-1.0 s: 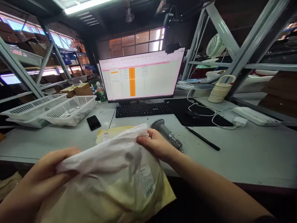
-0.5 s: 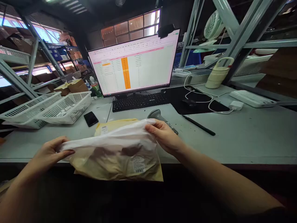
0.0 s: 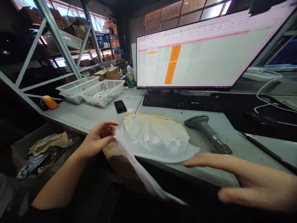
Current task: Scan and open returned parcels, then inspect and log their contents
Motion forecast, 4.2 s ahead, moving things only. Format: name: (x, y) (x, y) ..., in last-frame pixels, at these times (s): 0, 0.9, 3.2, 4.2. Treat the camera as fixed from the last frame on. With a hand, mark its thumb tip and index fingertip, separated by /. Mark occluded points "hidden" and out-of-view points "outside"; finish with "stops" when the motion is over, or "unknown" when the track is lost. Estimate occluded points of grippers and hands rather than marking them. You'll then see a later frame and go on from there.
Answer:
white and yellow zip bag: (135, 170) (158, 171) (139, 172) (143, 180)
left hand: (117, 137)/(119, 126) (150, 156)/(143, 160) (119, 146)/(118, 152) (134, 189)/(132, 193)
right hand: (199, 181)/(181, 158) (148, 157)/(148, 158) (166, 207)/(165, 208) outside/(162, 213)

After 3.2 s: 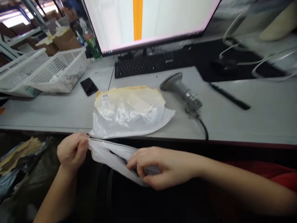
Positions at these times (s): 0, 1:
white and yellow zip bag: (116, 160) (126, 160)
left hand: (87, 140)/(90, 146) (116, 174)/(116, 178)
right hand: (146, 183)/(145, 186) (144, 196)/(147, 178)

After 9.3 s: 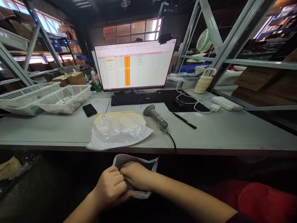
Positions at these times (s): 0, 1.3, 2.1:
white and yellow zip bag: (135, 173) (139, 173) (113, 175)
left hand: (131, 190)/(122, 193) (123, 186)/(126, 186) (75, 158)/(72, 159)

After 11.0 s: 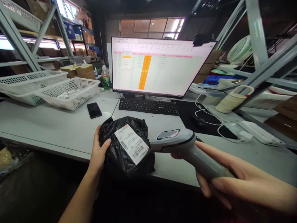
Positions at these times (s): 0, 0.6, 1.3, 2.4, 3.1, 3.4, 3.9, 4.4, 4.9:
black plastic parcel: (127, 147) (127, 147) (129, 147) (129, 147) (133, 134) (134, 130) (139, 139) (133, 140) (134, 151)
grey barcode scanner: (180, 146) (169, 137) stops
black utility knife: hidden hidden hidden hidden (208, 134) (197, 120) (182, 139) (164, 130) (153, 124)
left hand: (109, 137)/(99, 124) (110, 134)/(100, 124) (110, 132)/(101, 123) (121, 171)/(117, 154) (127, 140)/(133, 138) (121, 112)/(121, 113) (127, 129)/(129, 111) (126, 119)/(125, 113) (130, 137)/(129, 132)

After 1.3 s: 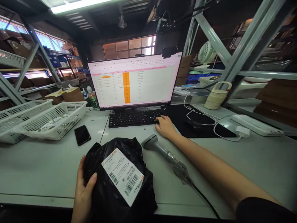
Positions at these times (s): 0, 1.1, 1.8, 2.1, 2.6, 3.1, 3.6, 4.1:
black plastic parcel: (120, 180) (118, 182) (119, 166) (117, 161) (126, 172) (121, 174) (128, 184) (125, 181)
black utility knife: hidden hidden (203, 142) (181, 138) (166, 175) (148, 158) (138, 149) hidden
left hand: (94, 167)/(84, 155) outside/(104, 197) (112, 176)/(119, 171) (97, 145)/(100, 143) (110, 161)/(109, 139) (108, 149)/(106, 141) (120, 164)/(119, 158) (114, 153)/(116, 153)

